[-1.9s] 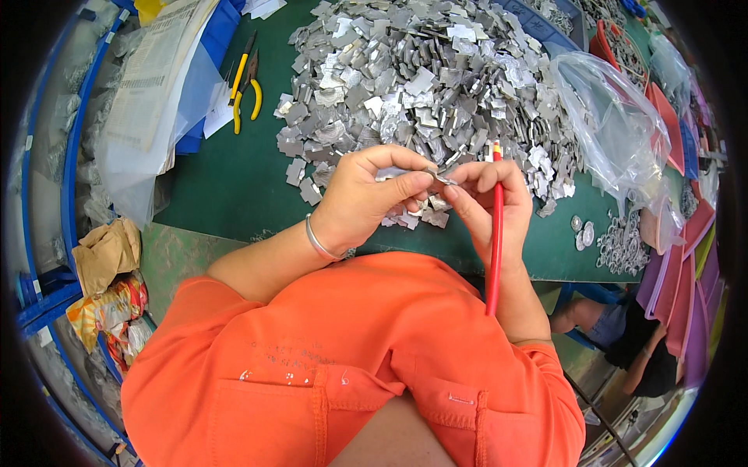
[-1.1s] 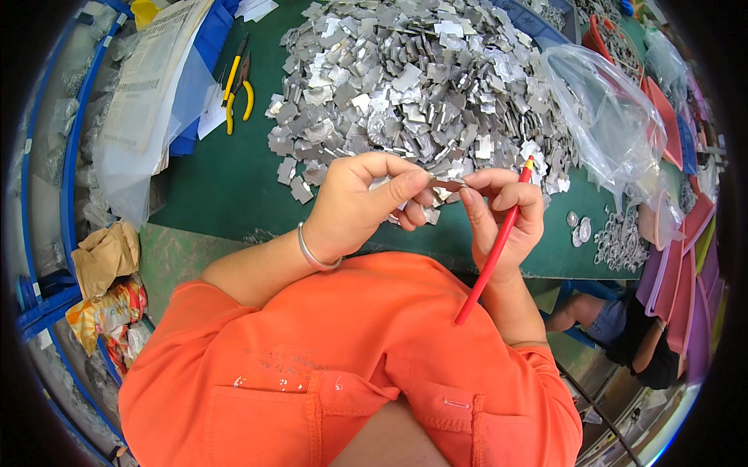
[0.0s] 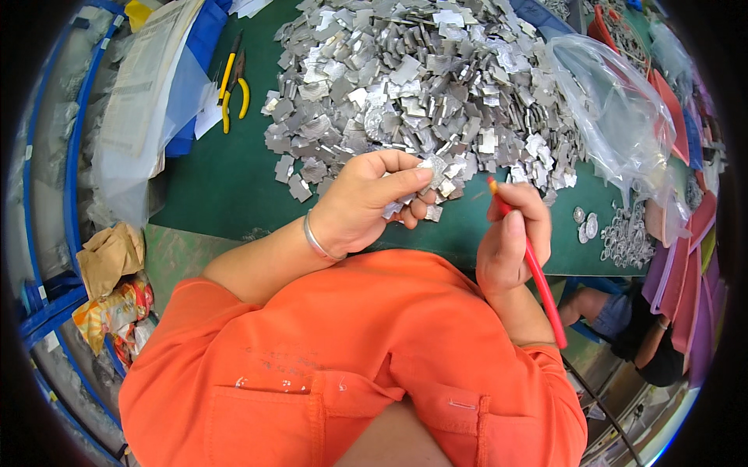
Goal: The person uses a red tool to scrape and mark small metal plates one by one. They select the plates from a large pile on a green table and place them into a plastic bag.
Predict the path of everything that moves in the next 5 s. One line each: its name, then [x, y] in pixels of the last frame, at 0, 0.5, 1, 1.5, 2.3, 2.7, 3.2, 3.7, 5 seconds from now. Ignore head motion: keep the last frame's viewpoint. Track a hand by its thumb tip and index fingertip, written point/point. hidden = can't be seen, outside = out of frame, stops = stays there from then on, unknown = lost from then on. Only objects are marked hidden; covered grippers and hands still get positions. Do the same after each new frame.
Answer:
red marking pencil: [532, 259] [512, 261] [504, 262] [510, 239] [531, 254] [518, 254] [499, 226] [524, 226] [514, 217]
small metal plate: [434, 172] [432, 181] [433, 182] [436, 181] [445, 183] [442, 184] [452, 173] [417, 31] hidden
handful of metal plates: [394, 208] [391, 209] [389, 212] [389, 213] [397, 199] [395, 198] [397, 181] hidden [400, 182]
left hand: [425, 170]/[430, 176] [418, 167]/[423, 185] [418, 173]/[423, 187] [417, 174]/[437, 194] [429, 184]/[426, 196] [428, 185]/[424, 195] [430, 167]/[433, 180] [385, 31]/[383, 23] [429, 157]/[436, 167]
right hand: [503, 206]/[505, 186] [469, 208]/[480, 214] [456, 214]/[472, 217] [477, 194]/[482, 182] [507, 209]/[502, 198] [477, 205]/[480, 207] [462, 183]/[476, 174] [493, 174]/[506, 166] [477, 163]/[497, 155]

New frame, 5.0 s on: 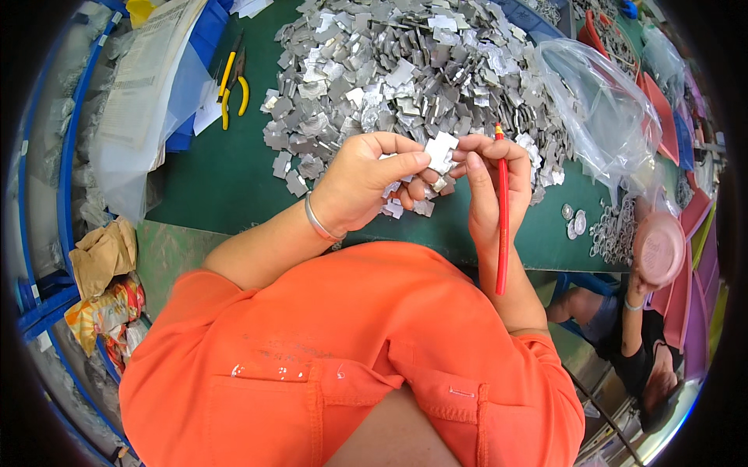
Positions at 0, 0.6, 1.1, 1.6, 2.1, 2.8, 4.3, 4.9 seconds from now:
red marking pencil: [504, 209] [487, 226] [504, 220] [491, 234] [505, 229] [456, 162] [488, 202] [501, 211]
small metal plate: [441, 152] [442, 171] [449, 175] [453, 184] [448, 175] hidden hidden hidden
handful of metal plates: [395, 175] [397, 178] [401, 180] [401, 183] [400, 177] [389, 190] [393, 168] [398, 169]
left hand: [423, 152]/[429, 162] [428, 161]/[434, 160] [430, 162]/[435, 163] [434, 173]/[438, 176] [431, 174]/[429, 164] [412, 154]/[420, 168] [425, 164]/[425, 157] [426, 158]/[428, 159]
right hand: [469, 159]/[487, 151] [456, 185]/[480, 180] [459, 184]/[484, 170] [455, 194]/[484, 187] [468, 186]/[491, 177] [436, 125]/[441, 115] [460, 160]/[477, 160] [460, 172]/[489, 168]

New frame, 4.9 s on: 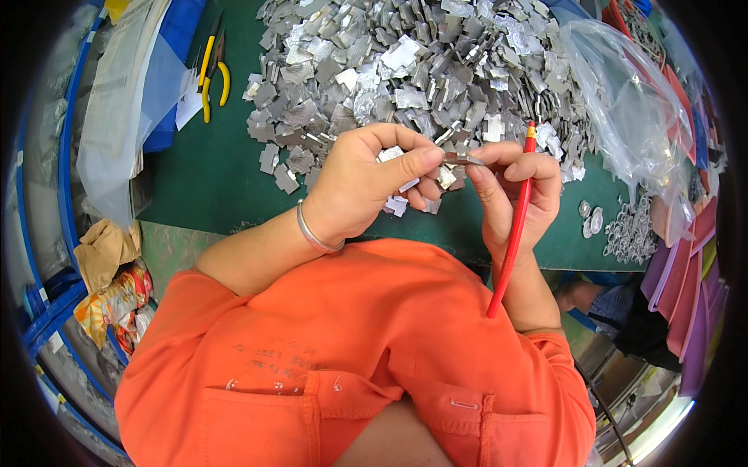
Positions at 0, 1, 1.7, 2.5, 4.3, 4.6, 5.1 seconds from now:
red marking pencil: [518, 222] [465, 145] [495, 229] [505, 243] [521, 229] [523, 226] [525, 220]
handful of metal plates: [399, 167] [379, 184] [387, 180] [394, 176] [396, 176] [399, 180] [398, 184]
left hand: [433, 155]/[434, 155] [401, 151]/[408, 154] [416, 163]/[430, 153] [426, 173]/[431, 164] [430, 182]/[427, 164] [423, 162]/[429, 164] [432, 168]/[435, 172]
right hand: [472, 172]/[508, 170] [432, 102]/[449, 98] [459, 173]/[487, 179] [466, 187]/[501, 191] [474, 177]/[503, 171] [472, 177]/[505, 170] [472, 176]/[498, 166]

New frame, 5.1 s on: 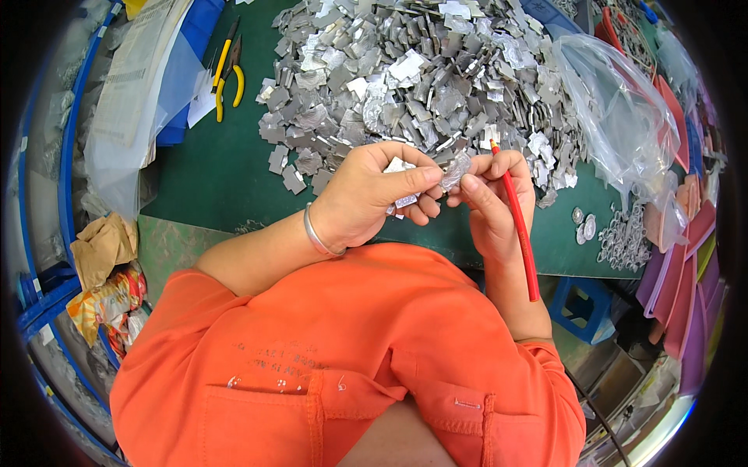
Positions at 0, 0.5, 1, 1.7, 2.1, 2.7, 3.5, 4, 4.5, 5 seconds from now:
red marking pencil: [519, 219] [502, 237] [504, 238] [481, 159] [494, 206] [485, 222] [501, 253] [507, 259] [497, 245] [508, 220]
small metal plate: hidden hidden hidden [457, 116] [445, 157] [454, 168] [470, 193] [480, 199] [469, 186] [504, 153]
handful of metal plates: [401, 183] [402, 180] [407, 182] [400, 175] [397, 173] [396, 174] [416, 193] [428, 200] [429, 183] hidden
left hand: [433, 169]/[435, 174] [432, 172]/[434, 167] [424, 152]/[435, 159] [425, 156]/[431, 163] [422, 156]/[429, 156] [421, 153]/[433, 156] [446, 194]/[447, 185] [455, 193]/[459, 186] [444, 168]/[454, 167] [488, 144]/[526, 156]
right hand: [469, 179]/[493, 170] [472, 184]/[498, 191] [472, 184]/[506, 184] [465, 125]/[486, 126] [472, 157]/[497, 161] [464, 177]/[492, 190] [483, 209]/[516, 215] [487, 217]/[520, 227] [474, 205]/[502, 208] [486, 178]/[511, 164]

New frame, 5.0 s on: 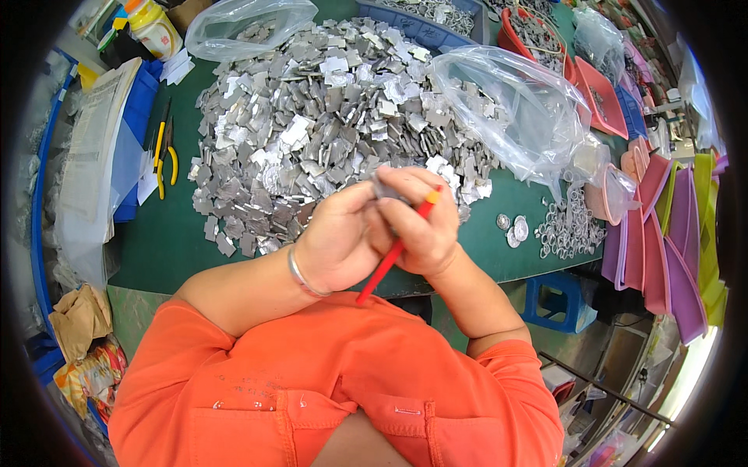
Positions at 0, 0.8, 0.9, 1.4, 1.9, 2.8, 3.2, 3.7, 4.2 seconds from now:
red marking pencil: [399, 246] [451, 196] [457, 199] [438, 247] [437, 261] [435, 194] [436, 248] [432, 259] [446, 241]
small metal plate: hidden hidden hidden hidden hidden hidden [416, 201] [407, 214] [402, 214]
left hand: [373, 182]/[409, 183] [411, 181]/[412, 174] [413, 190]/[412, 183] [406, 211]/[410, 200] [395, 223]/[394, 203] [388, 203]/[395, 207] [401, 217]/[403, 205] [393, 220]/[395, 210] [389, 225]/[389, 211]
right hand: [373, 214]/[385, 196] [453, 178]/[466, 176] [456, 176]/[470, 178] [426, 216]/[449, 220] [421, 225]/[451, 230] [439, 176]/[451, 174] [419, 209]/[444, 211] [416, 223]/[446, 230] [413, 209]/[432, 202]

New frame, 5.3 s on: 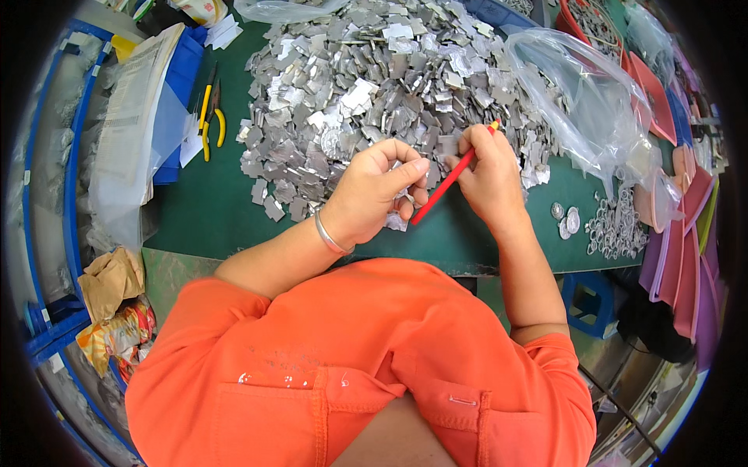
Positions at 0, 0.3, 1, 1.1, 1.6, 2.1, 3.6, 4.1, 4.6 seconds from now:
red marking pencil: [456, 173] [449, 175] [474, 229] [474, 234] [475, 233] [473, 238] [454, 234] [462, 241] [456, 269]
small metal plate: hidden [445, 154] [448, 173] [450, 175] [456, 187] [457, 184] hidden hidden hidden
small metal plate: hidden hidden hidden hidden hidden hidden [432, 182] [436, 189] [440, 213]
small stack of metal plates: [401, 184] [399, 184] [403, 185] [402, 183] [407, 208] [407, 209] [392, 208] [394, 193] [391, 224]
left hand: [422, 161]/[420, 167] [419, 161]/[417, 166] [434, 180]/[434, 184] [437, 173]/[438, 178] [433, 177]/[437, 187] [435, 183]/[440, 187] [408, 164]/[433, 184] [428, 197]/[424, 181] [417, 215]/[417, 199]
right hand: [451, 161]/[468, 149] [441, 162]/[461, 154] [455, 196]/[490, 193] [456, 194]/[491, 199] [462, 193]/[492, 205] [471, 189]/[490, 204] [442, 196]/[477, 202] [451, 202]/[484, 202] [444, 232]/[472, 247]

